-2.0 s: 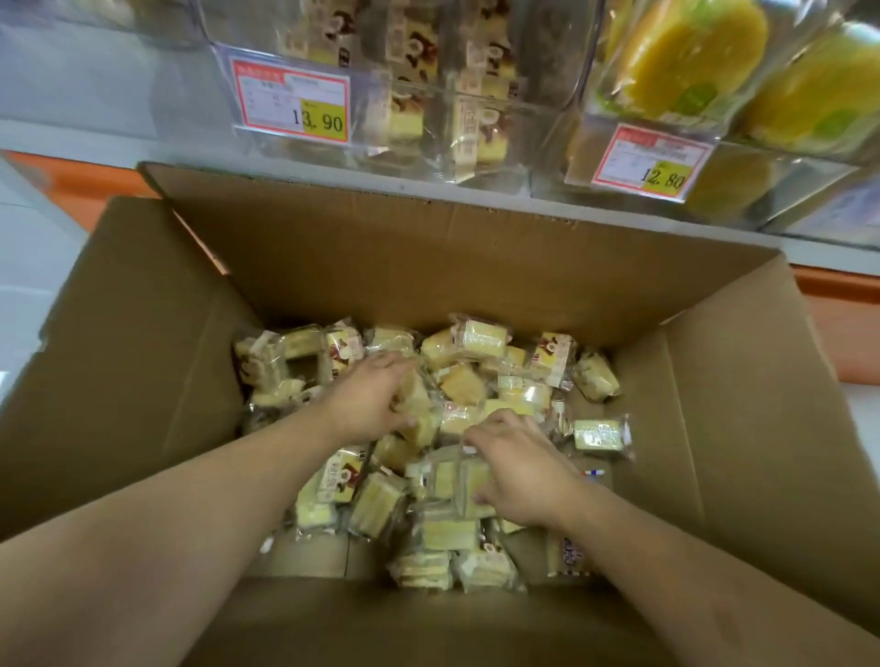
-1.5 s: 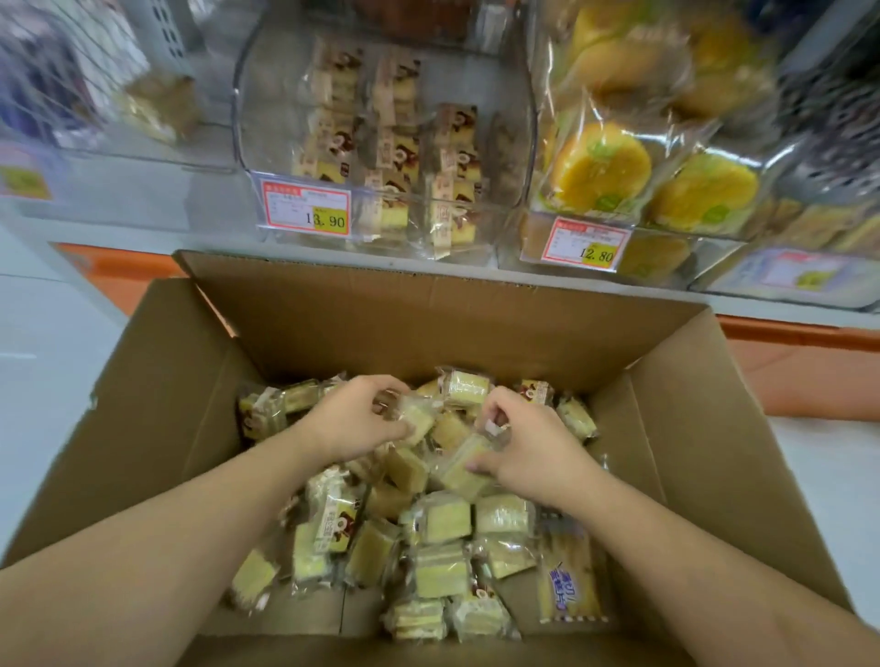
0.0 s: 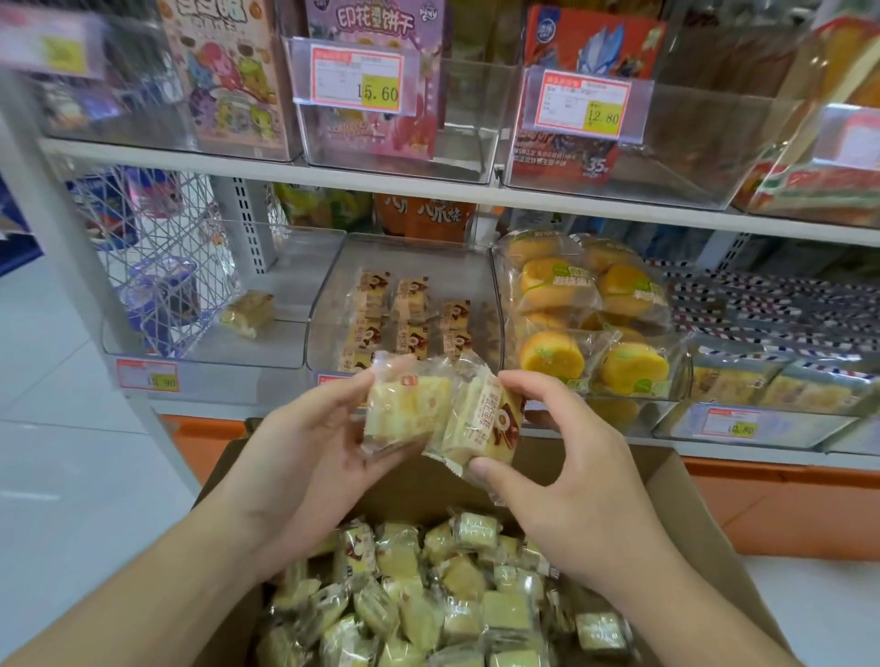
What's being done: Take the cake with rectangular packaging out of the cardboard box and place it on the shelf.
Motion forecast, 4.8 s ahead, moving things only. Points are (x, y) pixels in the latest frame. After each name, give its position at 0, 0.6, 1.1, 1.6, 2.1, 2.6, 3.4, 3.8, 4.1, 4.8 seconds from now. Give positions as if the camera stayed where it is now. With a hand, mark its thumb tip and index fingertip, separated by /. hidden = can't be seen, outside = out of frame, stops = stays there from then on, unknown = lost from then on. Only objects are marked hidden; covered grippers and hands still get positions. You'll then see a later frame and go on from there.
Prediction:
small wrapped cake with brown label: (481, 419) (469, 440) (435, 440) (402, 423) (403, 423) (388, 429) (352, 345) (352, 305) (345, 308) hidden
small wrapped cake with yellow label: (406, 406) (386, 415) (358, 421) (338, 399) (339, 388) (324, 387) (268, 373) (230, 363) (218, 361) (177, 347)
left hand: (390, 386)/(421, 368) (399, 439)/(388, 413) (407, 461)/(383, 423) (381, 421)/(371, 394) (391, 410)/(378, 377) (374, 420)/(351, 378) (281, 367)/(279, 362) (238, 355)/(236, 353) (211, 352)/(226, 346) (171, 335)/(184, 346)
right hand: (473, 465)/(495, 380) (457, 492)/(481, 399) (411, 491)/(442, 393) (404, 471)/(418, 382) (363, 475)/(436, 440) (370, 487)/(386, 408) (345, 388)/(363, 329) (350, 326)/(350, 285) (351, 320)/(343, 281) (182, 395)/(179, 287)

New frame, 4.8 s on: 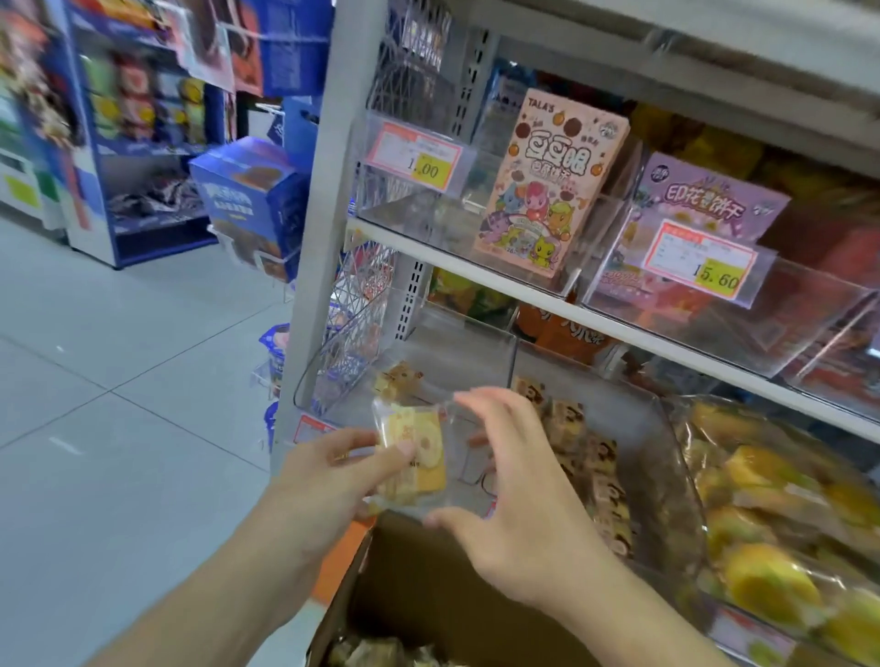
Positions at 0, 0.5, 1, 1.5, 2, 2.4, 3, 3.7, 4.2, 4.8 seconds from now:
small wrapped cake with yellow label: (411, 451) (401, 462) (421, 450) (427, 467) (414, 385) (405, 390) (403, 413) (414, 421) (412, 412) (404, 429)
left hand: (428, 448)/(402, 442) (406, 432)/(384, 428) (411, 442)/(393, 435) (415, 450)/(411, 448) (355, 427)/(371, 395) (357, 457)/(368, 442) (358, 441)/(370, 393) (365, 445)/(368, 388) (365, 447)/(369, 390) (365, 451)/(369, 397)
right hand: (417, 515)/(445, 397) (401, 503)/(401, 402) (418, 514)/(448, 409) (409, 522)/(429, 395) (405, 407)/(423, 371) (383, 403)/(407, 388) (393, 426)/(400, 402) (412, 425)/(407, 392) (421, 412)/(409, 389) (406, 443)/(391, 407)

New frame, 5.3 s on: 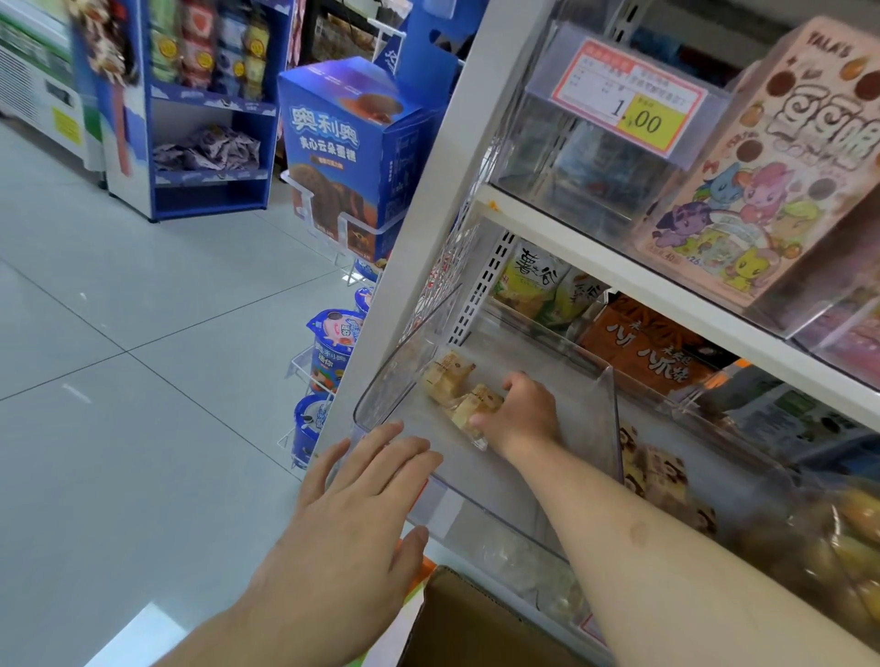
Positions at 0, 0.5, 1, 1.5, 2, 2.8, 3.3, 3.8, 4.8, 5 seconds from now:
left hand: (431, 578)/(439, 490) (433, 590)/(441, 501) (430, 588)/(436, 491) (504, 592)/(506, 481) outside outside outside unknown
right hand: (472, 417)/(503, 388) (483, 413)/(491, 398) (481, 413)/(490, 396) (595, 516)/(584, 457) outside outside outside unknown

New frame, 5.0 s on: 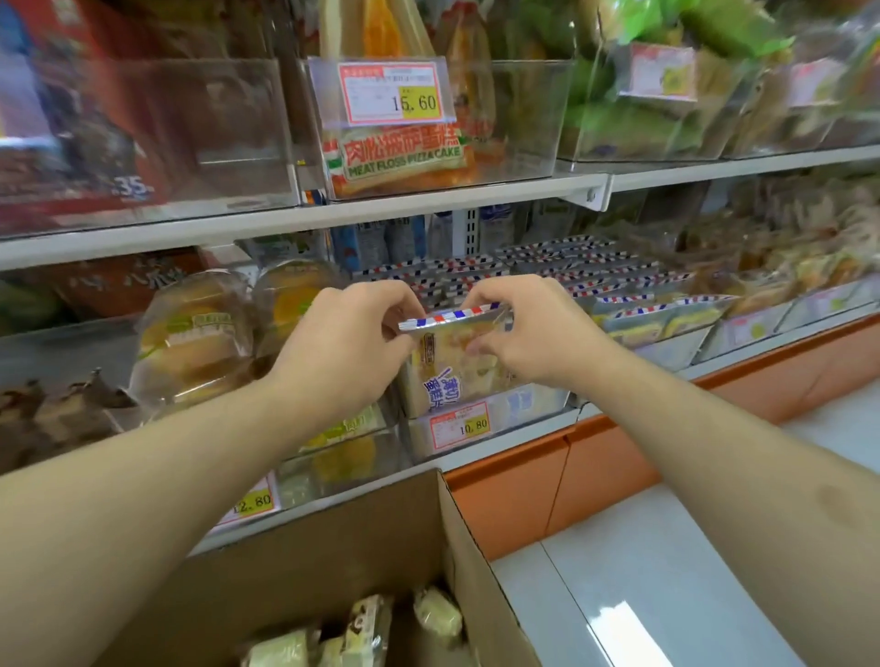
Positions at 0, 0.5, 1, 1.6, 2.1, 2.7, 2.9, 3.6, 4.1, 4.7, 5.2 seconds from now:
flat yellow cake packet with striped edge: (454, 358) (450, 381) stops
left hand: (414, 329)/(422, 313) (418, 358)/(426, 351) (424, 378)/(421, 366) outside/(288, 632) outside outside outside outside outside outside outside
right hand: (468, 346)/(461, 321) (463, 361)/(458, 344) (459, 375)/(453, 353) (312, 627)/(319, 582) outside outside outside outside outside outside outside

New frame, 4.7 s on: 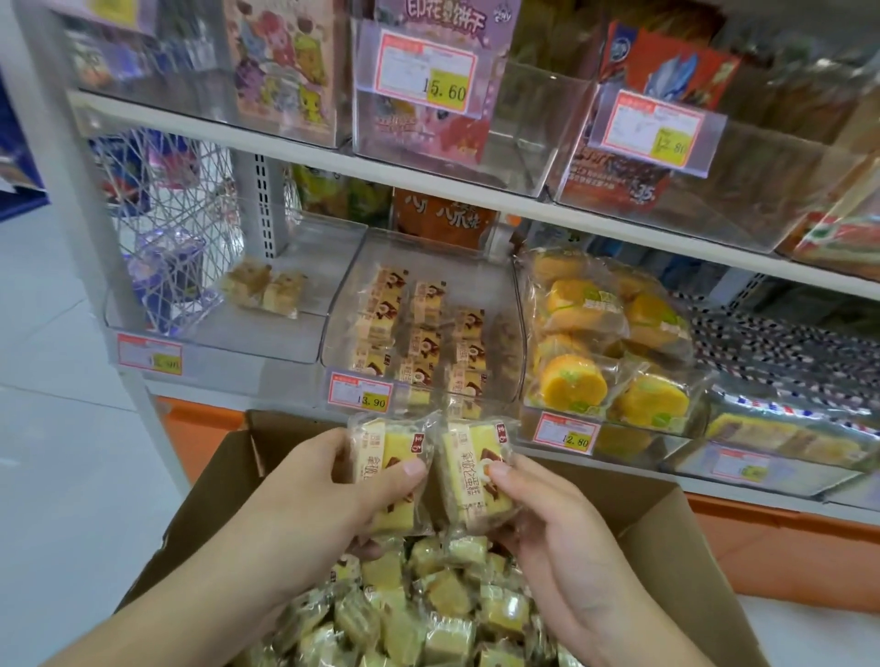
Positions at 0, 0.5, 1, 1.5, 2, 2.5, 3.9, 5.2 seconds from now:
small wrapped cake with brown label: (390, 474) (367, 462) (357, 415) (318, 397) (333, 383) (360, 353) (367, 346) (367, 346)
small wrapped cake with brown label: (476, 472) (458, 464) (446, 444) (427, 321) (427, 329) stops
small wrapped cake with brown label: hidden hidden hidden hidden hidden hidden (346, 549) (425, 522)
small wrapped cake with brown label: hidden hidden hidden hidden hidden hidden (460, 542) (510, 547)
left hand: (418, 459)/(405, 448) (424, 464)/(403, 443) (427, 467)/(421, 422) (341, 390)/(316, 383) (338, 400)/(309, 373) (325, 340)/(286, 321) (351, 568)/(337, 511) (441, 492)/(421, 492)
right hand: (493, 472)/(464, 457) (470, 455)/(492, 397) (392, 494)/(434, 367) (411, 341)/(424, 292) (427, 333)/(396, 266) (353, 391)/(361, 313) (454, 577)/(469, 512) (429, 540)/(482, 441)

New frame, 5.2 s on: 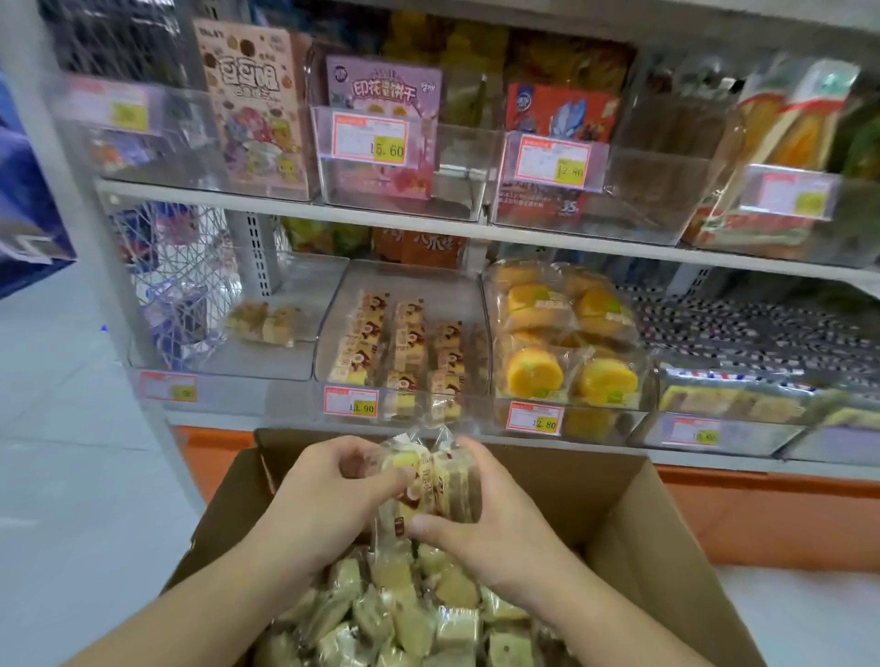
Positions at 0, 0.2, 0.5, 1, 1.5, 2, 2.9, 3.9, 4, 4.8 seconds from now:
small wrapped cake with brown label: (401, 488) (408, 486) (406, 465) (405, 465) (391, 444) (416, 357) (405, 366) stops
small wrapped cake with brown label: (454, 484) (490, 472) (487, 448) (494, 441) (485, 446) (516, 414) (510, 395) (461, 306) (456, 316) (452, 329)
left hand: (415, 466)/(401, 470) (406, 465)/(407, 469) (401, 433)/(408, 434) (422, 493)/(395, 409) (396, 425)/(384, 401) (427, 341)/(425, 325) (512, 459)/(510, 349) (467, 322)/(459, 284) (456, 330)/(454, 304) (473, 342)/(475, 311)
right hand: (408, 505)/(452, 427) (473, 491)/(477, 440) (492, 449)/(488, 419) (498, 436)/(497, 413) (485, 444)/(483, 428) (510, 412)/(512, 399) (499, 376)/(511, 393) (503, 445)/(476, 438) (505, 441)/(476, 436) (495, 453)/(479, 401)

